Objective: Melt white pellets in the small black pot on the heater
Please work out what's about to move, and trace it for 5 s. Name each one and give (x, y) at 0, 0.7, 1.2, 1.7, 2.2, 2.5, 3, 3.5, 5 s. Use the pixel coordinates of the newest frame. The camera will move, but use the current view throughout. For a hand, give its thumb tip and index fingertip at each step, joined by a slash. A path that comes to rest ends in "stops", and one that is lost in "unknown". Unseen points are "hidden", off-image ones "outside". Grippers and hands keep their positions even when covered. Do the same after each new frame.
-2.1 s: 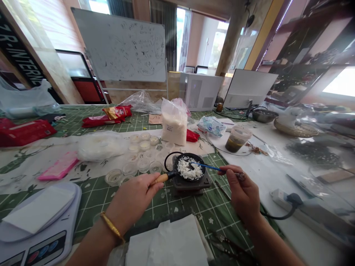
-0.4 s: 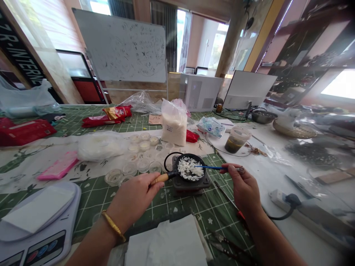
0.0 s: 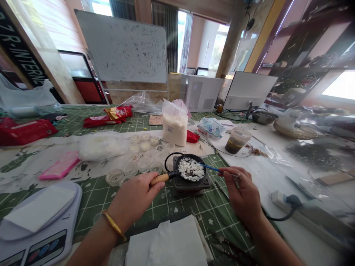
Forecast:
thin blue stirring stick: (211, 168) (205, 171) (205, 170) (208, 172) (213, 172) (212, 158) (209, 170) (205, 175) (208, 168)
right hand: (226, 174)/(221, 171) (220, 178)/(213, 174) (223, 173)/(216, 171) (228, 170)/(221, 170) (230, 161)/(225, 164) (225, 150)/(221, 154) (226, 169)/(220, 167) (223, 174)/(216, 172) (221, 173)/(215, 169)

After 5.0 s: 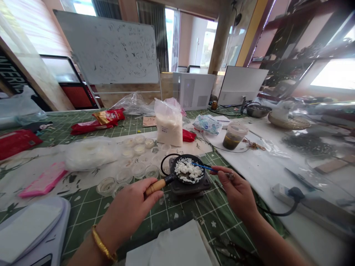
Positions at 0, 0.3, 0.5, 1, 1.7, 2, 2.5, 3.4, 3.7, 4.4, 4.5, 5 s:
thin blue stirring stick: (206, 168) (201, 175) (208, 165) (193, 173) (205, 175) (202, 178) (202, 171) (202, 171) (206, 171) (205, 171) (200, 175) (207, 168)
right hand: (220, 173)/(214, 168) (221, 173)/(214, 172) (224, 169)/(217, 165) (211, 180)/(203, 174) (220, 188)/(213, 182) (221, 188)/(215, 183) (220, 180)/(213, 175) (223, 174)/(216, 172) (224, 173)/(217, 171) (221, 172)/(213, 170) (219, 174)/(212, 172) (222, 171)/(216, 168)

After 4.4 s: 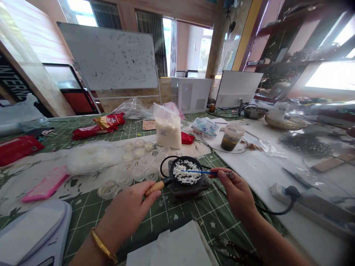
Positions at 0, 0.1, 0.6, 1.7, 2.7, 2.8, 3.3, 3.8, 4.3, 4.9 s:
thin blue stirring stick: (202, 172) (197, 176) (204, 169) (208, 169) (207, 175) (208, 179) (204, 174) (205, 176) (209, 177) (204, 172)
right hand: (218, 172)/(210, 171) (216, 174)/(209, 173) (219, 171)/(212, 169) (224, 172)/(218, 169) (219, 189)/(212, 181) (219, 190)/(213, 183) (221, 175)/(214, 174) (223, 173)/(217, 173) (226, 172)/(221, 172) (220, 175)/(214, 171)

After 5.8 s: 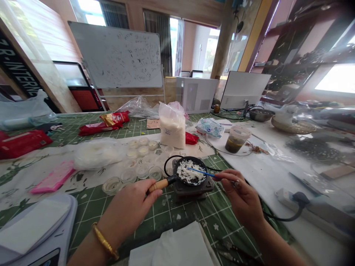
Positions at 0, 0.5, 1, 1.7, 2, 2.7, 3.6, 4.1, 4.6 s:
thin blue stirring stick: (204, 173) (194, 177) (199, 176) (214, 170) (206, 179) (207, 177) (214, 174) (209, 174) (212, 166)
right hand: (221, 183)/(213, 177) (216, 190)/(208, 182) (221, 186)/(213, 180) (230, 180)/(223, 175) (225, 186)/(217, 182) (229, 179)/(222, 177) (233, 176)/(227, 174) (225, 188)/(218, 180) (228, 169)/(221, 166)

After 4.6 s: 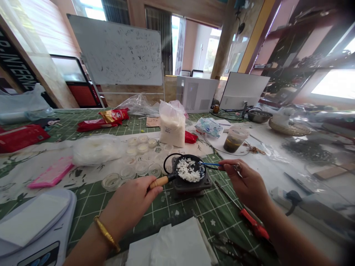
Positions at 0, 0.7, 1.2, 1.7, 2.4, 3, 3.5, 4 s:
thin blue stirring stick: (211, 164) (199, 179) (198, 178) (200, 172) (202, 181) (212, 169) (211, 159) (201, 165)
left hand: (161, 184)/(158, 188) (161, 185)/(159, 186) (160, 185)/(158, 187) (160, 185)/(158, 187) (159, 185)/(156, 186) (158, 186)/(156, 187) (158, 185)/(152, 194) (158, 187)/(154, 193)
right hand: (226, 166)/(220, 164) (207, 178)/(205, 182) (206, 171)/(206, 178) (216, 172)/(210, 171) (223, 181)/(216, 180) (227, 160)/(222, 164) (221, 146)/(218, 153) (217, 168)/(211, 165)

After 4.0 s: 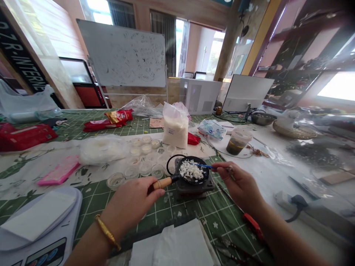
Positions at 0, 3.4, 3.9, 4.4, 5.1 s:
thin blue stirring stick: (205, 166) (213, 171) (208, 173) (212, 172) (216, 174)
right hand: (221, 170)/(215, 167) (231, 173)/(224, 170) (228, 177)/(220, 174) (228, 185)/(222, 178) (226, 189)/(221, 183)

